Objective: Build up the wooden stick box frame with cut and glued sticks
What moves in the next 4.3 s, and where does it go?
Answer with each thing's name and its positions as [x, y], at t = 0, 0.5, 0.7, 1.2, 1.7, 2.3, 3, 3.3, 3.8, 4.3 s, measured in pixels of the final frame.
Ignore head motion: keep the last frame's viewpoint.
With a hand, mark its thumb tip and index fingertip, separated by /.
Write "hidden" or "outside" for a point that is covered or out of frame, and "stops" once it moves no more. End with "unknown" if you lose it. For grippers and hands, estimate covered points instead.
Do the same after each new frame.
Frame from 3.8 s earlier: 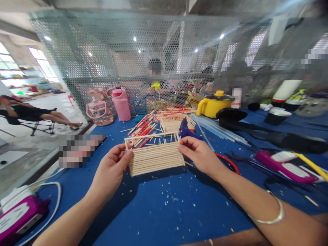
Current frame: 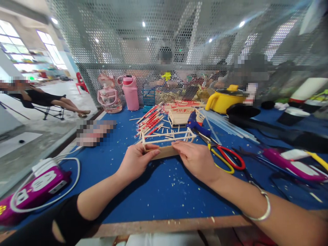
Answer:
wooden stick box frame: [167, 145] [168, 145] [168, 146] [163, 143] [163, 143] [165, 151] [162, 162] stops
red chopstick wrapper: hidden hidden hidden hidden hidden hidden hidden hidden [147, 121] [142, 115]
left hand: [159, 151]/[160, 150] [160, 151]/[160, 150] [160, 150]/[160, 150] [145, 133]/[150, 136] [149, 135]/[151, 138] [144, 136]/[145, 147] [122, 141]/[129, 143] [126, 136]/[133, 136] [136, 135]/[134, 134] [130, 129]/[132, 126]
right hand: [180, 148]/[171, 146] [181, 149]/[171, 146] [180, 149]/[171, 146] [202, 127]/[197, 140] [181, 137]/[182, 139] [181, 140]/[184, 146] [191, 137]/[191, 139] [198, 137]/[193, 142] [187, 134]/[188, 134] [188, 134]/[190, 123]

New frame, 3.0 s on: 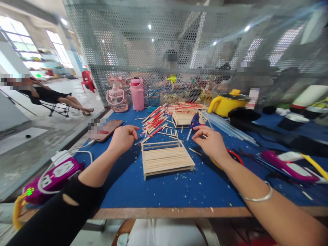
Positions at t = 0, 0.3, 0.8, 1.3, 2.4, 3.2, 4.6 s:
long wooden stick: hidden hidden hidden [148, 116] [140, 112] [183, 116] [176, 130]
long wooden stick: hidden hidden hidden hidden [142, 114] [182, 117] [186, 143]
red chopstick wrapper: hidden hidden [153, 121] [149, 115] [129, 106] hidden hidden
left hand: [131, 138]/[137, 140] [134, 133]/[140, 134] [143, 133]/[141, 132] [138, 127]/[140, 125] [141, 113]/[141, 110] [128, 130]/[130, 123] [122, 170]/[124, 160]
right hand: [195, 137]/[194, 139] [201, 137]/[196, 141] [191, 134]/[191, 134] [191, 134]/[194, 124] [189, 148]/[196, 118] [199, 128]/[201, 142] [188, 135]/[185, 137]

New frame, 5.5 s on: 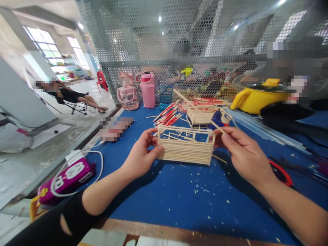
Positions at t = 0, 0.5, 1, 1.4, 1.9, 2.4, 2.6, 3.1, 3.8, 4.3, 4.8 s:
wooden stick box frame: [186, 146] [185, 150] [178, 146] [178, 146] [178, 146] [179, 146] [179, 147] [180, 149] [176, 151] [163, 154] [163, 154]
long wooden stick: [201, 113] [194, 123] [190, 130] [185, 138] [183, 138] [183, 139] [185, 139] [185, 139] [183, 139] [179, 162] [221, 201]
left hand: [164, 146]/[159, 131] [163, 144]/[157, 134] [162, 143]/[160, 138] [161, 144]/[160, 137] [161, 144]/[161, 137] [160, 136]/[163, 138] [161, 137]/[163, 139] [162, 138]/[165, 141] [158, 139]/[162, 141] [144, 133]/[140, 136] [228, 209]/[221, 228]
right hand: [220, 133]/[212, 133] [227, 135]/[218, 129] [221, 138]/[215, 137] [215, 139]/[210, 138] [212, 139]/[206, 138] [209, 140]/[205, 140] [209, 139]/[207, 138] [207, 140]/[205, 138] [208, 140]/[204, 142] [217, 158]/[211, 159] [233, 217]/[214, 206]

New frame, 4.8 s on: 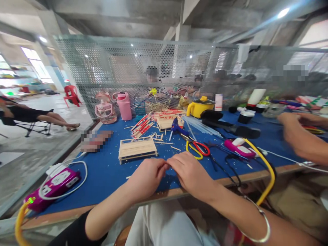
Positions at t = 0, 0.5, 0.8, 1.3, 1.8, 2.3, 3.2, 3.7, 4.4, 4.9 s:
long wooden stick: [167, 163] [159, 171] [152, 163] [170, 167] [168, 164] [166, 157] [161, 152] [164, 156] [162, 152] [161, 156]
blue-handled cutting pliers: [225, 152] [225, 152] [213, 139] [168, 148] [174, 153] [180, 157] [169, 162] stops
left hand: [169, 165]/[168, 177] [158, 172]/[160, 184] [150, 164]/[154, 173] [168, 167]/[171, 178] [169, 167]/[170, 178] [165, 159]/[170, 167] [159, 155]/[162, 167] [162, 158]/[162, 174] [161, 155]/[161, 168] [160, 159]/[160, 173]
right hand: [171, 168]/[165, 168] [225, 150]/[223, 153] [227, 139]/[230, 140] [187, 153]/[187, 152] [181, 188]/[166, 151] [179, 190]/[157, 157] [183, 177]/[167, 160] [182, 173]/[168, 157] [179, 174]/[170, 166] [183, 176]/[172, 166]

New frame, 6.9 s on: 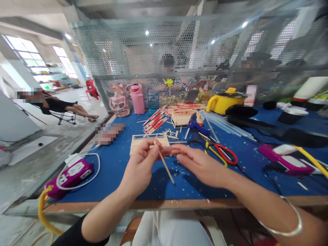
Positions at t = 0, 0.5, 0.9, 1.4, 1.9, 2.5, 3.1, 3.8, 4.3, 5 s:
wooden stick box frame: [149, 143] [149, 143] [155, 141] [163, 141] [153, 131] [165, 143] stops
long wooden stick: [164, 163] [184, 126] [177, 140] [184, 136] [179, 139] [166, 138] [162, 138] [164, 138] [166, 139] [165, 141]
left hand: [161, 144]/[161, 146] [133, 131]/[128, 134] [145, 136]/[141, 130] [147, 142]/[144, 139] [140, 135]/[137, 130] [152, 144]/[153, 140] [150, 141]/[153, 143] [150, 143]/[152, 142] [148, 147]/[149, 149] [148, 148]/[150, 148]
right hand: [178, 155]/[171, 148] [182, 130]/[189, 137] [186, 131]/[186, 137] [191, 135]/[189, 132] [184, 137]/[186, 142] [182, 141]/[175, 139] [179, 140]/[174, 135] [181, 138]/[182, 140] [182, 143]/[184, 144] [187, 137]/[187, 139]

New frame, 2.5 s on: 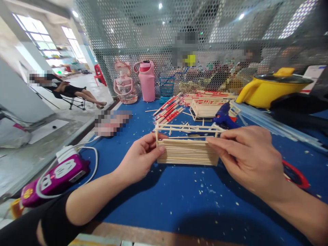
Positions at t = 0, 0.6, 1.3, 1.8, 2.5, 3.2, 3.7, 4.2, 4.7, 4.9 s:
wooden stick box frame: [187, 145] [186, 145] [185, 145] [186, 147] [186, 147] [169, 131] [172, 134] [181, 138] [188, 141] [187, 144]
long wooden stick: [189, 137] [185, 138] [187, 136] [189, 139] [188, 141] [168, 120] [170, 123] [178, 128] [187, 129] [190, 137]
blue-handled cutting pliers: hidden hidden hidden hidden hidden [224, 138] [278, 142] [269, 146] [250, 176] [250, 176]
left hand: [169, 145]/[169, 139] [166, 140]/[169, 142] [165, 143]/[167, 141] [162, 149]/[163, 150] [162, 149]/[163, 148] [149, 130]/[153, 134] [151, 131]/[154, 135] [156, 133]/[158, 137] [166, 139]/[165, 146] [165, 145]/[159, 156]
right hand: [215, 145]/[206, 141] [211, 142]/[206, 134] [214, 139]/[214, 142] [215, 148]/[217, 149] [227, 140]/[222, 141] [227, 148]/[231, 147] outside/[317, 139] [306, 150]/[287, 140] [229, 149]/[219, 141] [224, 144]/[220, 145]

